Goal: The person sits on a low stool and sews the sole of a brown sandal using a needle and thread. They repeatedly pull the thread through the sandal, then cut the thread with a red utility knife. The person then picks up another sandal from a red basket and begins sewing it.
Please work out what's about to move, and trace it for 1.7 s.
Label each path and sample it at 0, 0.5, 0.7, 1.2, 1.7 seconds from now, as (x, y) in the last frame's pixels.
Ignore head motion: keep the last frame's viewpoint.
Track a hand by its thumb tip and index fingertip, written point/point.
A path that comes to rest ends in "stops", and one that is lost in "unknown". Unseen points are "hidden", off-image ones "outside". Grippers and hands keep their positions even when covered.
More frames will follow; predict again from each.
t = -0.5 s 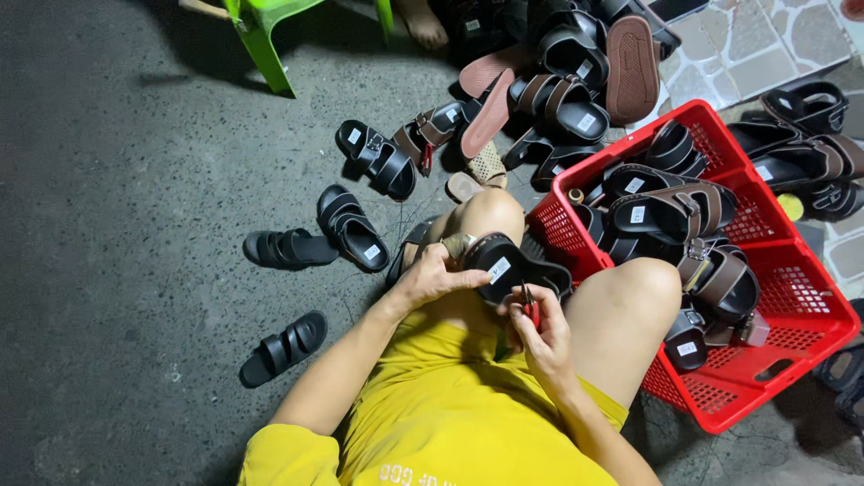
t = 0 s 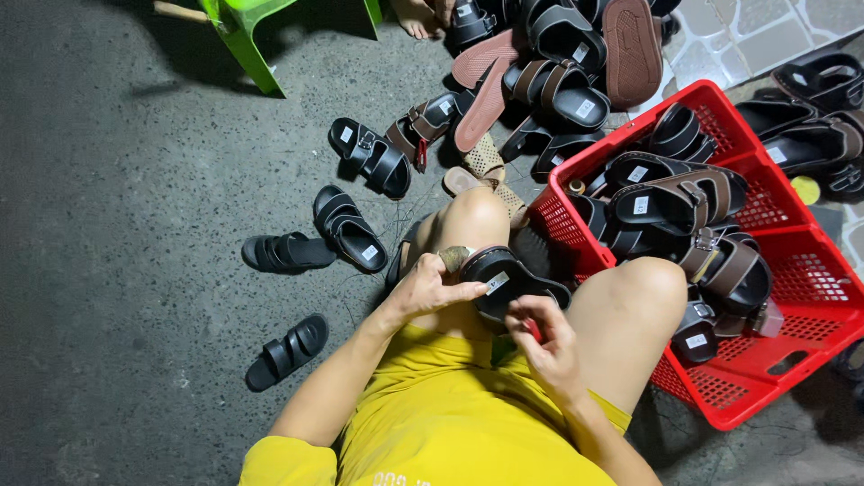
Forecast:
brown sandal with black insole: (513, 286) (506, 292) (503, 289) (526, 277) (533, 277)
small red cutting tool: (531, 328) (532, 318) (523, 311) (530, 330) (529, 332)
left hand: (493, 285)/(486, 275) (485, 314)/(477, 278) (488, 317)/(477, 276) (516, 333)/(492, 285) (501, 334)/(484, 294)
right hand: (515, 323)/(517, 305) (515, 305)/(514, 287) (510, 302)/(505, 279) (517, 321)/(510, 297) (520, 330)/(514, 301)

